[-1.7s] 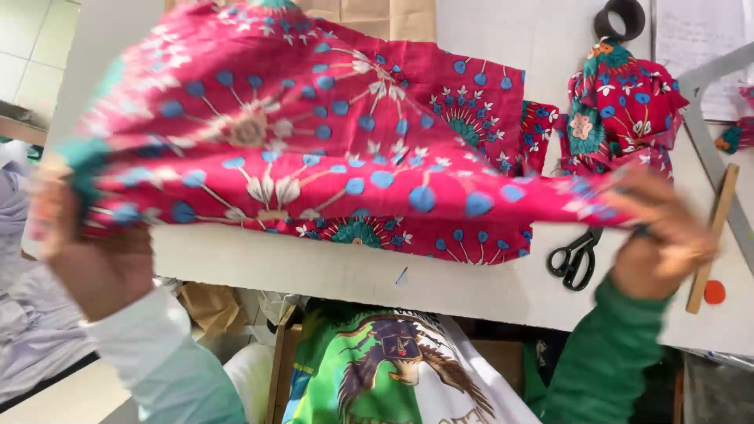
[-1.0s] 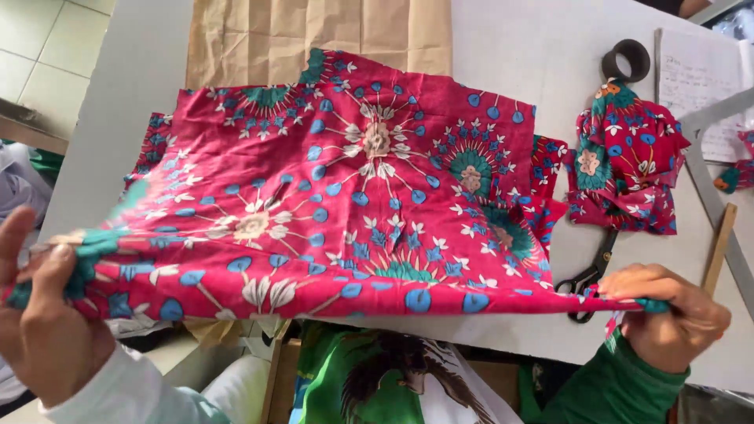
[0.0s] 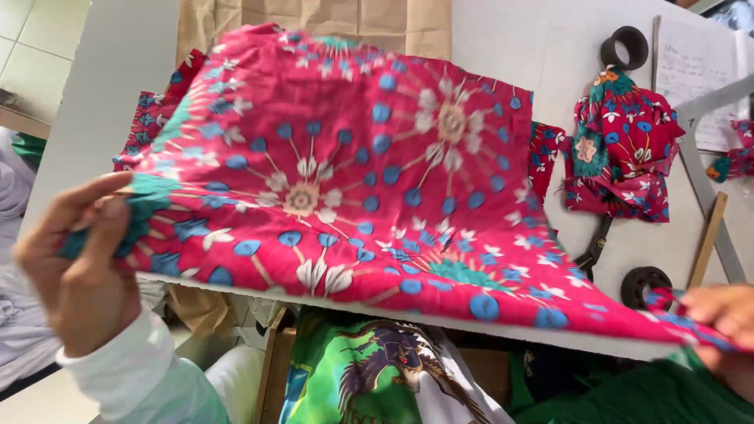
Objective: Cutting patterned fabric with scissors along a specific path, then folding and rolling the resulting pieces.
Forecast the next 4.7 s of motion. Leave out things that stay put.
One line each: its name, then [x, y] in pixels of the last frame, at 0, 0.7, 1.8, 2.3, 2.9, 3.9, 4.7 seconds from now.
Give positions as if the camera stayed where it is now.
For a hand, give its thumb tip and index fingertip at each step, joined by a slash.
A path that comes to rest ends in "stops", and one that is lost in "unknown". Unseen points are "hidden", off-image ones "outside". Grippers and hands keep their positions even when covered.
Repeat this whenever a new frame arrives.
pink floral fabric panels: [353, 194] [359, 174] [354, 222] [374, 181] [341, 198] stops
bundle of floral fabric pieces: [621, 147] [621, 147] [621, 147] [621, 147] [621, 147] [621, 147] [709, 128]
left hand: [124, 201]/[117, 179] [300, 212]/[287, 156] [283, 274]/[260, 276] [295, 162]/[269, 126] [232, 181]/[200, 137] [294, 176]/[218, 147] [204, 227]/[146, 206]
right hand: [699, 357]/[740, 342] [446, 263]/[449, 188] [503, 289]/[493, 278] [498, 178]/[524, 154] [474, 230]/[504, 201] [491, 221]/[542, 207] outside

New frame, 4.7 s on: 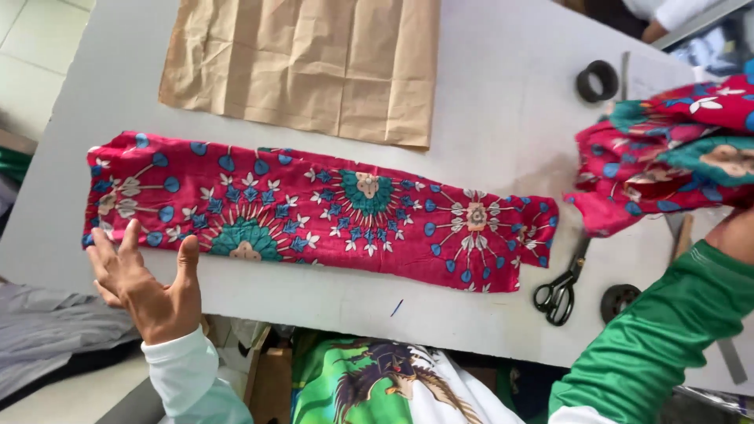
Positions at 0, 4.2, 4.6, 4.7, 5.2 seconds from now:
bundle of floral fabric pieces: [672, 153] [336, 204] [310, 209] stops
long floral fabric offcut: hidden [601, 223] [618, 259] [594, 243] [585, 265]
left hand: [197, 240]/[138, 219] [349, 239]/[346, 189] [370, 293]/[371, 206] [370, 291]/[371, 208] [309, 308]/[336, 257]
right hand: [722, 186]/[753, 169] [548, 261]/[561, 236] [668, 265]/[711, 271] [585, 247]/[617, 239] [411, 128]/[427, 118]

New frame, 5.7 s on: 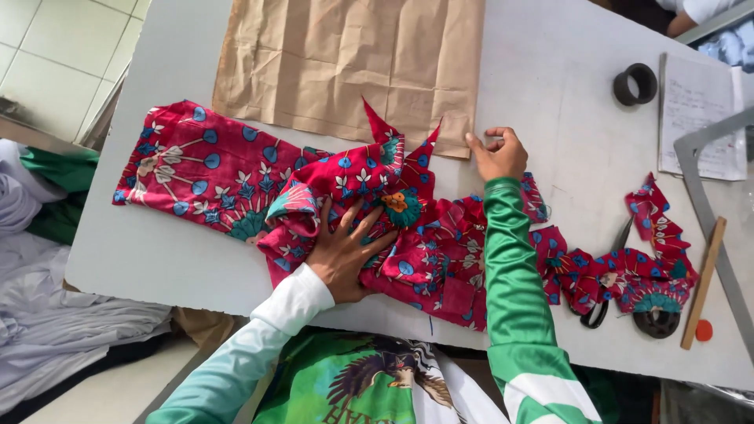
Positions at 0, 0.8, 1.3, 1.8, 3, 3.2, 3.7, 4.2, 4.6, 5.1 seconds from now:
brown paper pattern: [351, 68] [412, 58] [361, 192] [316, 236] [362, 285] [340, 273] [250, 211] [327, 193] [319, 192] [320, 202]
left hand: [374, 292]/[395, 237] [292, 39]/[287, 51] [194, 183]/[165, 157] [150, 209]/[133, 196] [428, 243]/[429, 200] [324, 220]/[359, 179] [195, 218]/[177, 184] [286, 192]/[254, 177] [307, 215]/[291, 202] [360, 284]/[367, 279]
right hand: [470, 134]/[488, 138] [529, 110]/[554, 100] [596, 264]/[599, 235] [516, 236]/[517, 232] [732, 174]/[728, 101] [483, 71]/[465, 10] [402, 172]/[424, 154] [412, 220]/[431, 212] [416, 208]/[438, 202] [445, 203]/[434, 207]

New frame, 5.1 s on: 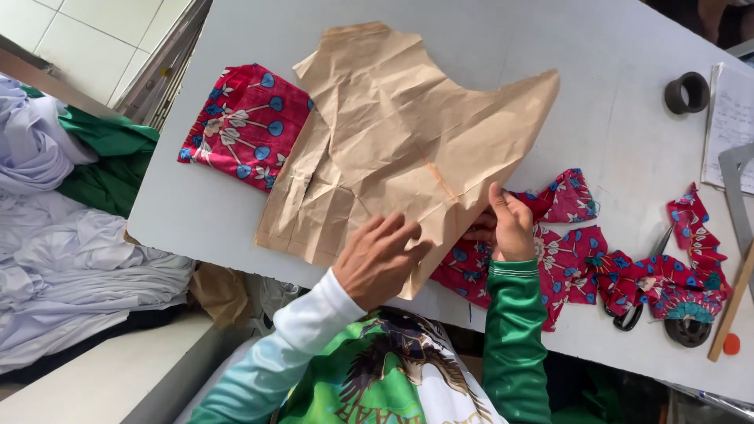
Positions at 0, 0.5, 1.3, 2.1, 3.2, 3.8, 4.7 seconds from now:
brown paper pattern: [395, 165] [396, 167] [406, 184] [428, 191] [385, 160] [371, 164] [391, 155]
left hand: [415, 254]/[423, 249] [421, 221]/[424, 224] [506, 320]/[492, 309] [536, 112]/[535, 101] [311, 167]/[329, 151] [327, 195]/[295, 174] [332, 240]/[331, 217]
right hand: [497, 186]/[481, 190] [509, 194]/[485, 205] [477, 227]/[488, 207] [481, 280]/[488, 274] [364, 160]/[367, 138] [343, 212]/[361, 161] [454, 197]/[513, 132]

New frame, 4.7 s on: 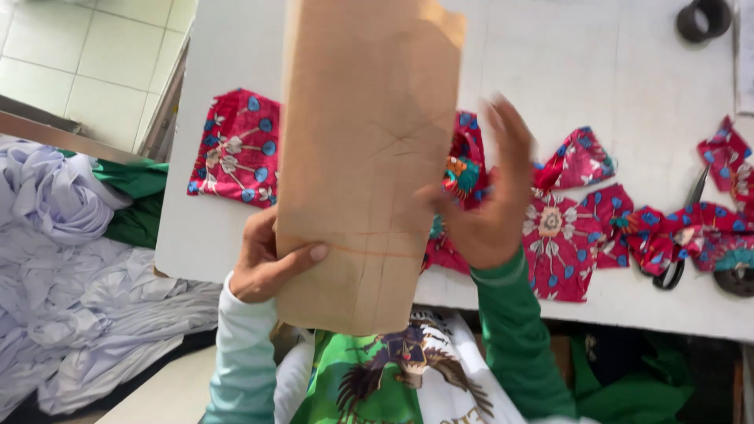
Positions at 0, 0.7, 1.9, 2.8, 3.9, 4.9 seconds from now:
pink floral fabric panels: [242, 151] [242, 151] [242, 151] [242, 151] [439, 214] [437, 213]
long floral fabric offcut: [707, 224] [707, 224] [753, 221] [747, 210] stops
brown paper pattern: [365, 165] [328, 152] [520, 211] [510, 234] [501, 240] [492, 234]
left hand: [321, 257]/[317, 236] [314, 207]/[329, 193] [504, 240]/[502, 205] [586, 262]/[522, 234] [532, 270]/[515, 246] [490, 252]/[479, 246]
right hand: [427, 198]/[476, 122] [360, 191]/[353, 182] [645, 217]/[647, 203] [556, 249]/[543, 245] [510, 251]/[509, 243] [508, 259]/[492, 235]

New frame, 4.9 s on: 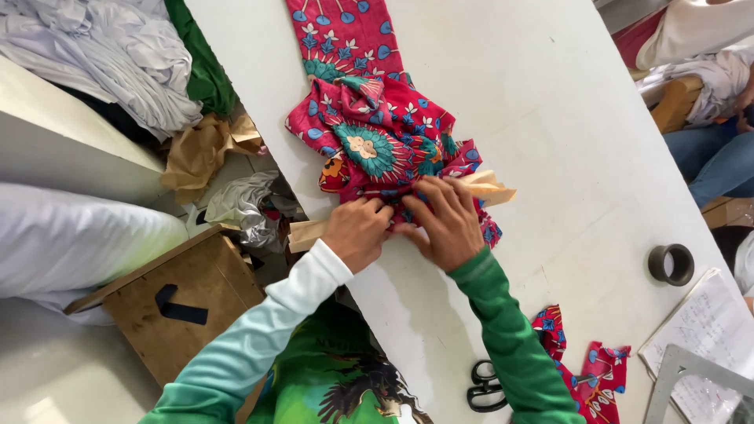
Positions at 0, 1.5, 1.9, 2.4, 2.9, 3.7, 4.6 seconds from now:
pink floral fabric panels: [383, 188] [431, 143] [428, 157] [429, 144] [438, 135] [462, 122] [430, 160]
bundle of floral fabric pieces: [377, 141] [416, 186] [397, 183] hidden hidden hidden hidden
brown paper pattern: [401, 212] [327, 180] [323, 166] [330, 139] [347, 112] [383, 78] [345, 109]
left hand: [386, 235]/[384, 220] [367, 226]/[374, 201] [365, 220]/[381, 189] [406, 189]/[410, 173] [425, 160]/[426, 150] [454, 134]/[458, 123] [408, 155]/[418, 136]
right hand: [392, 230]/[400, 202] [399, 228]/[412, 198] [387, 220]/[401, 201] [401, 230]/[415, 175] [416, 208]/[434, 157] [435, 175]/[464, 130] [414, 172]/[428, 139]

